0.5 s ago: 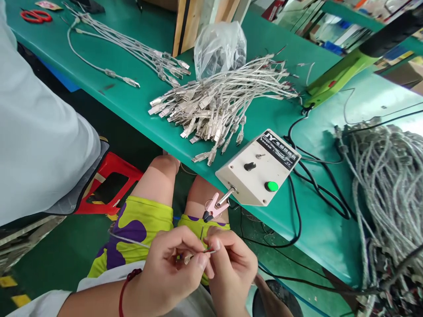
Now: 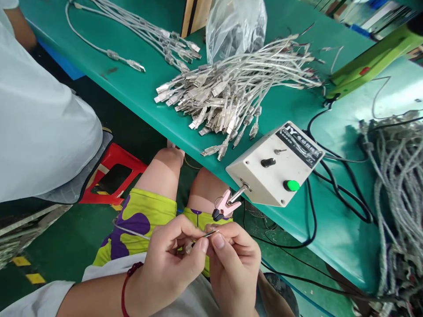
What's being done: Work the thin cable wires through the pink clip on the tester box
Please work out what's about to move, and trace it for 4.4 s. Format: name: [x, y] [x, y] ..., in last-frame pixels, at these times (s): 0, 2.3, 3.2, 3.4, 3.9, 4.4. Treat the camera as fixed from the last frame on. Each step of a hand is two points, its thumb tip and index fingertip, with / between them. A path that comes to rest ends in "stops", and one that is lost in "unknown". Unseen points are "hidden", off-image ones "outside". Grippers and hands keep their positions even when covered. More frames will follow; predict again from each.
gray USB cable with stripped wires: [135, 233] [135, 240] [141, 226] [142, 224] [144, 221] [144, 221]
left hand: [207, 239]/[202, 250] [196, 249]/[202, 248] [206, 239]/[209, 243] [203, 237]/[207, 237] [204, 229]/[201, 228] [203, 225]/[200, 228]
right hand: [212, 232]/[209, 238] [227, 246]/[220, 239] [204, 242]/[204, 239] [206, 238]/[205, 235] [242, 198]/[216, 194] [240, 195]/[212, 196]

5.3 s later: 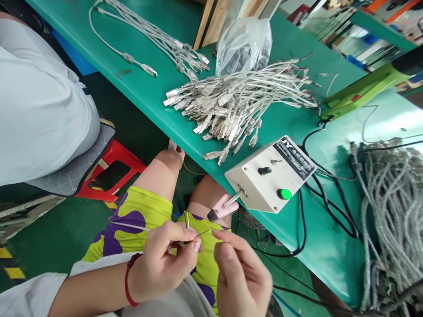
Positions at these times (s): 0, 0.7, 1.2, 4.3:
gray USB cable with stripped wires: [135, 226] [136, 224] [138, 217] [140, 219]
left hand: [196, 240]/[196, 242] [199, 250]/[201, 256] [199, 235]/[196, 236] [193, 243]/[202, 244]
right hand: [212, 248]/[205, 240] [214, 231]/[202, 238] [209, 231]/[203, 227] [210, 247]/[203, 240]

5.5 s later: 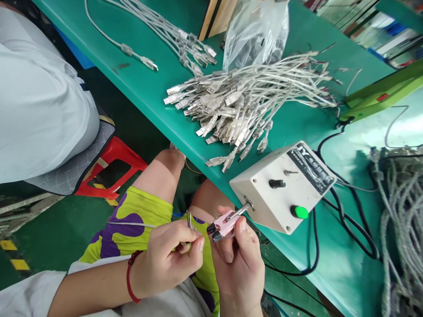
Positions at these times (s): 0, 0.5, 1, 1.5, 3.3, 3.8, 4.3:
gray USB cable with stripped wires: [137, 224] [138, 227] [129, 242] [132, 251] hidden [269, 70] hidden
left hand: [198, 234]/[196, 249] [199, 239]/[198, 250] [193, 258]/[191, 271] [200, 281]/[204, 301] unknown

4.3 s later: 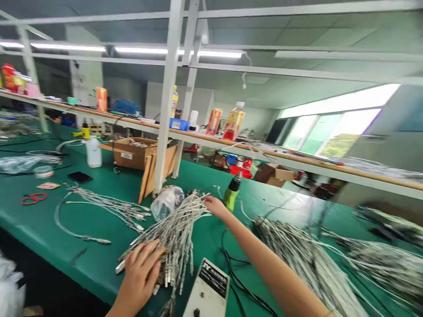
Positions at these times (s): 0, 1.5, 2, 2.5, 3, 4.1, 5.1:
gray USB cable with stripped wires: hidden outside [382, 310] outside outside outside outside
right hand: [197, 200]/[199, 199] [365, 208]/[369, 211] unknown

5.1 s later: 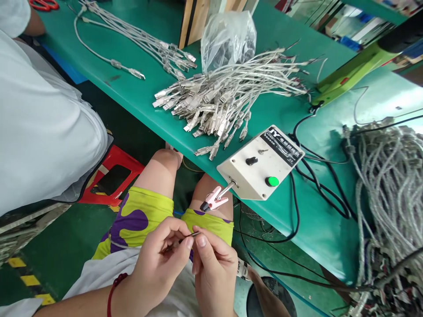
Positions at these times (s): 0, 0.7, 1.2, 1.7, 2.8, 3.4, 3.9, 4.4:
gray USB cable with stripped wires: [182, 240] [184, 246] [180, 241] [181, 238] [178, 229] [179, 226] [132, 224] [128, 230]
left hand: [193, 234]/[191, 244] [199, 241]/[198, 249] [186, 234]/[185, 243] [188, 233]/[189, 237] [192, 222]/[184, 228] [194, 219]/[187, 225] [195, 221]/[186, 225] [186, 228]/[182, 234]
right hand: [197, 233]/[189, 229] [209, 230]/[200, 240] [223, 227]/[214, 240] [193, 234]/[189, 239] [232, 188]/[211, 191] [228, 184]/[218, 194] [281, 210]/[281, 188] [212, 237]/[211, 232]

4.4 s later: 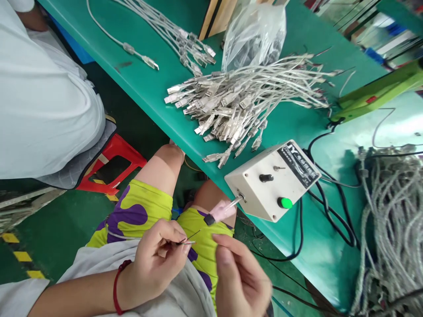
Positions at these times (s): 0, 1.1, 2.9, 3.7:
left hand: [187, 240]/[182, 246] [190, 246]/[190, 251] [185, 247]/[184, 255] [190, 253]/[191, 261]
right hand: [211, 251]/[210, 243] [218, 224]/[205, 225] [210, 251]/[202, 243] [216, 230]/[204, 226]

